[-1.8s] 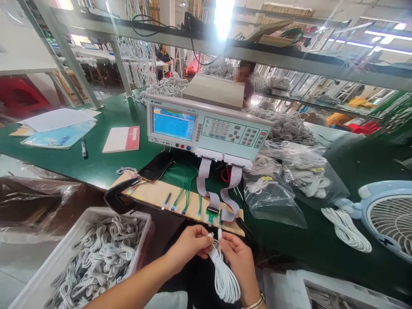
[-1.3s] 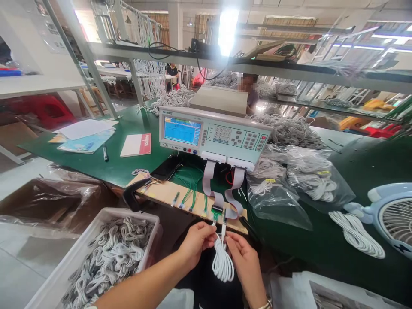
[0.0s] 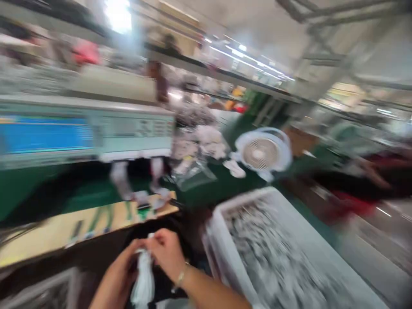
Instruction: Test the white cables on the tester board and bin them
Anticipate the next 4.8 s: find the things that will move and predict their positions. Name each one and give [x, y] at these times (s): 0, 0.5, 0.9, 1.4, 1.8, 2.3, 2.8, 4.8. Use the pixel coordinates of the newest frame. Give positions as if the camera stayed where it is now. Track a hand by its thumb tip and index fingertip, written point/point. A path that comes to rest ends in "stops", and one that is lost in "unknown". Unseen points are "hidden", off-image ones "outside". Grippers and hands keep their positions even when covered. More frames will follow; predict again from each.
coiled white cable: hidden hidden hidden [134, 266] [138, 255] [153, 250] [158, 240] [122, 284]
coiled white cable: hidden hidden hidden [175, 246] [172, 250] [169, 255] [158, 256] [144, 269]

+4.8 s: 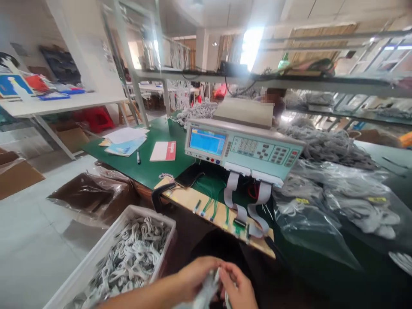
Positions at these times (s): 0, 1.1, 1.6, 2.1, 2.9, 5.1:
coiled white cable: [228, 300] [231, 276] [229, 292] [250, 289] [243, 284] hidden
left hand: [218, 261]/[223, 268] [235, 282]/[239, 269] [238, 263]/[239, 264] [239, 253]/[233, 255] [238, 245]/[232, 252] unknown
right hand: [223, 268]/[221, 268] [240, 273]/[239, 275] [245, 274]/[241, 267] [248, 254]/[244, 253] [255, 262]/[249, 255] unknown

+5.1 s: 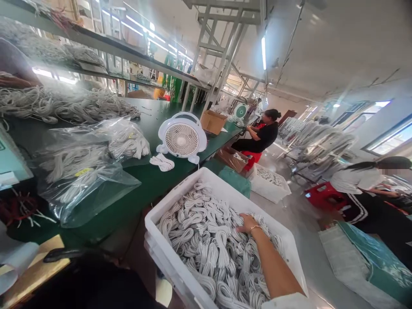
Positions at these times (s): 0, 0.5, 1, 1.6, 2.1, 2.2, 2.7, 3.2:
coiled white cable: hidden hidden [142, 258] outside outside outside outside outside
right hand: [239, 223]/[240, 217] [244, 217]/[243, 212] [160, 247]/[154, 249] [30, 287]/[19, 303] outside outside outside outside

